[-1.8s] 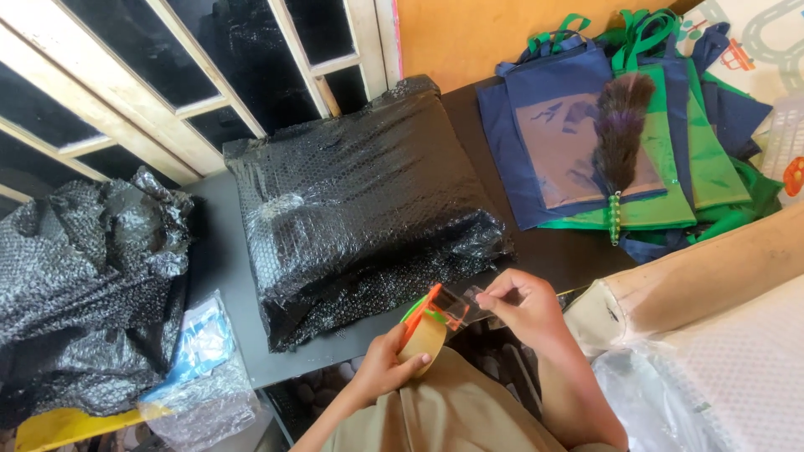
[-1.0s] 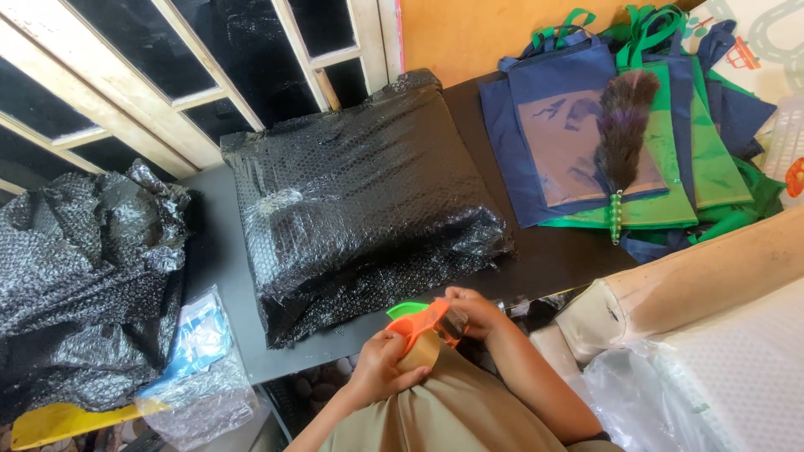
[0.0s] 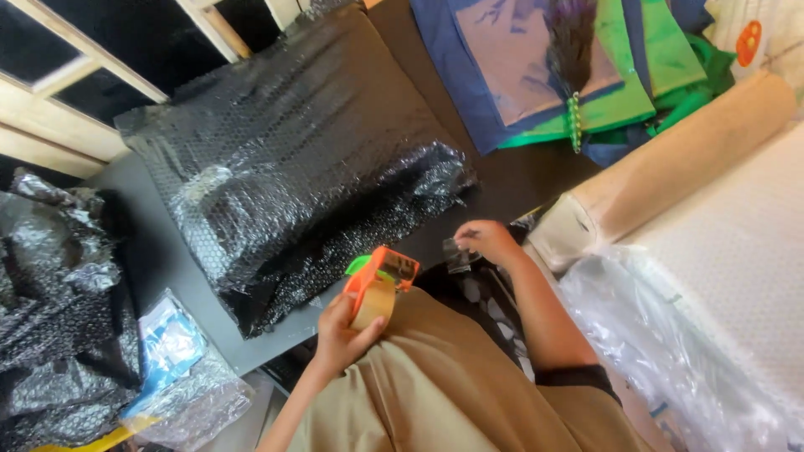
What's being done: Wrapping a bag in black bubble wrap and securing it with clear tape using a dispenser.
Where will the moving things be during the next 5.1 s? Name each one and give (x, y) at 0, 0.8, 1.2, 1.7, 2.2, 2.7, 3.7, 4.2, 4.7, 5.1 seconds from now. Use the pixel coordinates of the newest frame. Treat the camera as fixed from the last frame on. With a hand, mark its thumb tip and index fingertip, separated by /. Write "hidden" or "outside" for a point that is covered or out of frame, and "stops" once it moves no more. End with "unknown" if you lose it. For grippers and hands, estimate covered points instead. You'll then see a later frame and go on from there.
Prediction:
orange and green tape dispenser: (376, 288) (374, 290) (386, 276) (380, 285) (355, 298) (369, 303) (389, 308) (395, 302) (367, 328) (351, 330)
clear tape strip: hidden hidden hidden hidden (367, 276) (407, 251) (414, 276) (426, 280) stops
left hand: (382, 315)/(366, 305) (379, 321)/(358, 323) (397, 308)/(371, 301) (401, 319)/(377, 301) (379, 329)/(349, 326) (377, 337)/(348, 340) (408, 336)/(378, 338) (406, 329)/(388, 329) (384, 351)/(367, 367) (376, 356)/(353, 367)
right hand: (459, 242)/(456, 242) (439, 248)/(446, 228) (408, 257)/(410, 231) (402, 259)/(405, 255) (376, 278)/(387, 280) (412, 230)/(425, 233) (418, 268)/(432, 269) (418, 270)/(424, 264) (412, 272)/(417, 244) (365, 298)/(359, 271)

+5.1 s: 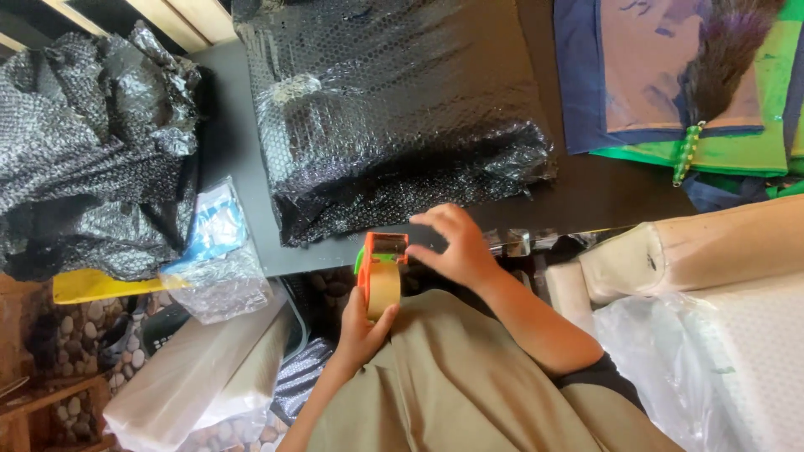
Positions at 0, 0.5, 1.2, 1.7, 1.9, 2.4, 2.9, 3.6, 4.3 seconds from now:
orange and green tape dispenser: (382, 272) (346, 279) (341, 285) (380, 273) (388, 270) (398, 267) (393, 276) (327, 274) (329, 270)
clear tape strip: hidden hidden (380, 264) (425, 233) (424, 235) (449, 251) (429, 253) (425, 255) (419, 258)
left hand: (396, 305)/(372, 306) (371, 310)/(349, 295) (360, 319)/(346, 296) (377, 297)/(363, 297) (383, 291)/(368, 291) (400, 299)/(382, 301) (386, 305)/(373, 310) (331, 304)/(315, 303) (337, 306)/(323, 281)
right hand: (407, 247)/(412, 219) (375, 255)/(378, 254) (375, 272)/(384, 270) (426, 217)/(437, 218) (419, 221)/(431, 224) (448, 251)/(457, 253) (427, 254)/(431, 246) (359, 247)/(363, 225) (360, 253)/(368, 257)

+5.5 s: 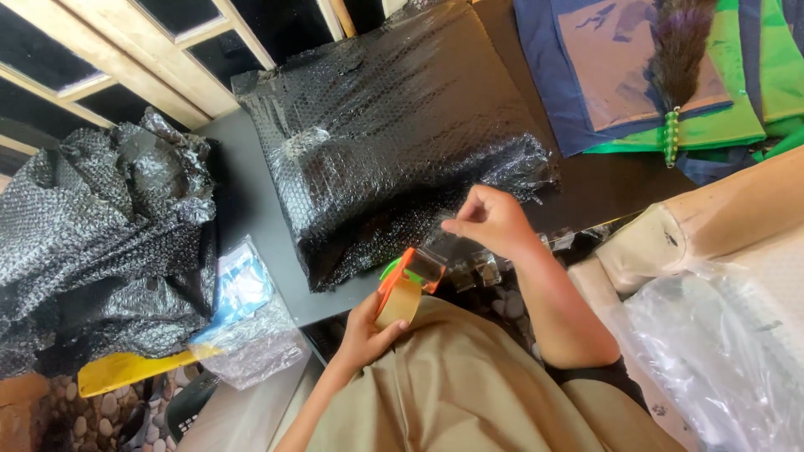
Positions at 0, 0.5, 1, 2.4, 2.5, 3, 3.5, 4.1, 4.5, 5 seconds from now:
orange and green tape dispenser: (404, 288) (392, 296) (363, 311) (234, 298) (241, 298) stops
clear tape strip: (441, 244) (421, 262) (408, 291) (426, 285) (429, 278) stops
left hand: (408, 319)/(393, 305) (392, 321)/(373, 322) (364, 340)/(346, 345) (287, 308)/(260, 297) (317, 301)/(301, 288) (410, 226)/(404, 204) (409, 222)/(395, 208) (406, 234)/(393, 217) (399, 209)/(398, 201) (418, 183)/(423, 183)
right hand: (444, 221)/(461, 220) (410, 251)/(425, 254) (410, 288)/(421, 289) (431, 278)/(445, 253) (435, 263)/(442, 244) (453, 184)/(447, 183) (447, 219)/(449, 214) (437, 175)/(436, 177) (431, 172)/(434, 177) (432, 172)/(437, 158)

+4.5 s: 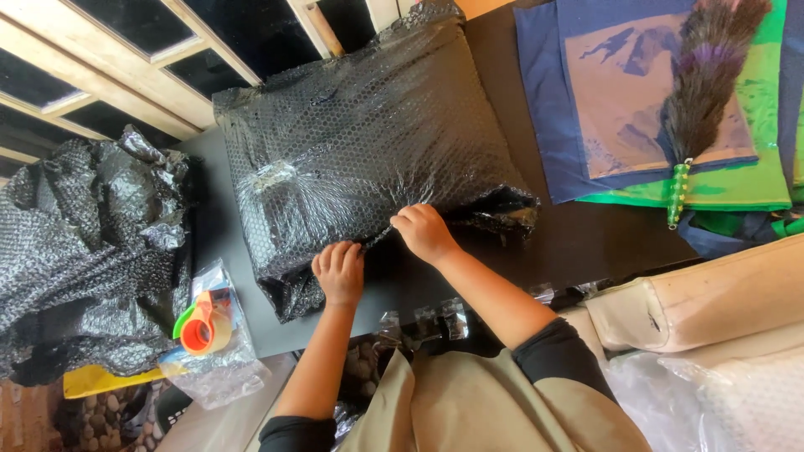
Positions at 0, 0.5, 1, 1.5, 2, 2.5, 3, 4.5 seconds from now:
clear tape strip: (541, 294) (541, 294) (541, 294) (541, 295) (522, 292) (388, 228) (387, 220) (383, 216)
left hand: (360, 252)/(359, 245) (378, 230)/(383, 232) (370, 228)/(391, 223) (371, 229)/(392, 225) (373, 227)/(390, 227) (374, 227)/(385, 223) (372, 228)/(383, 221) (334, 230)/(328, 226)
right hand: (393, 219)/(396, 224) (394, 219)/(400, 205) (566, 270)/(573, 263) (547, 295)/(552, 290) (527, 297)/(528, 293) (390, 235)/(391, 224) (393, 221)/(393, 217) (380, 231)/(373, 209)

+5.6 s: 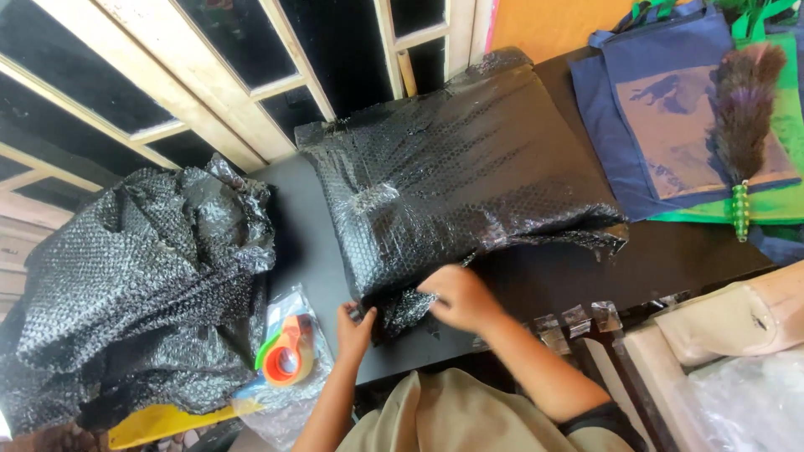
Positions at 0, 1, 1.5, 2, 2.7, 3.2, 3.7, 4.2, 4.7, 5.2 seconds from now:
clear tape strip: (605, 315) (605, 315) (605, 315) (605, 315) (605, 315) (605, 315) (605, 315) (600, 317) (585, 304) (375, 294)
left hand: (374, 309)/(355, 305) (392, 322)/(377, 298) (380, 313)/(384, 300) (382, 312)/(388, 303) (362, 302)/(363, 298) (368, 286)/(368, 290) (366, 288)/(365, 284) stops
right hand: (429, 301)/(420, 289) (411, 319)/(409, 317) (386, 299)/(393, 308) (382, 308)/(390, 313) (374, 285)/(384, 288) (374, 275)/(379, 265) (608, 290)/(614, 284) (609, 317)/(617, 322) (594, 312)/(589, 313) (379, 300)/(383, 294)

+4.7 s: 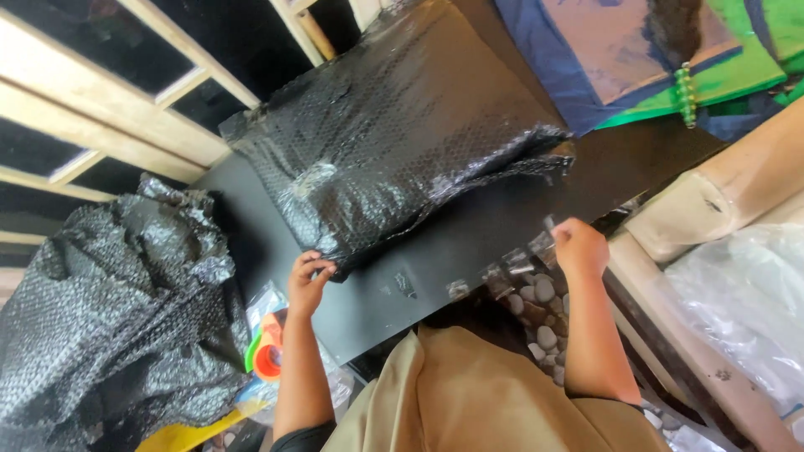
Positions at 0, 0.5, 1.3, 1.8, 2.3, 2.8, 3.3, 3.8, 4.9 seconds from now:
clear tape strip: (550, 227) (343, 270) (343, 259) (345, 255) (342, 257) (345, 248) (345, 248) (345, 248) hidden
left hand: (333, 266)/(329, 262) (336, 266)/(332, 261) (339, 271)/(329, 263) (332, 267)/(328, 264) (334, 267)/(328, 264) (334, 267)/(326, 257) (343, 266)/(326, 250) (349, 268)/(324, 248) (522, 183)/(525, 176)
right hand: (559, 234)/(555, 236) (345, 276)/(348, 269) (343, 259)/(348, 256) (334, 269)/(341, 253) (331, 259)/(333, 258) (325, 238)/(329, 234) (348, 260)/(336, 247) (367, 244)/(360, 226) (547, 154)/(549, 141)

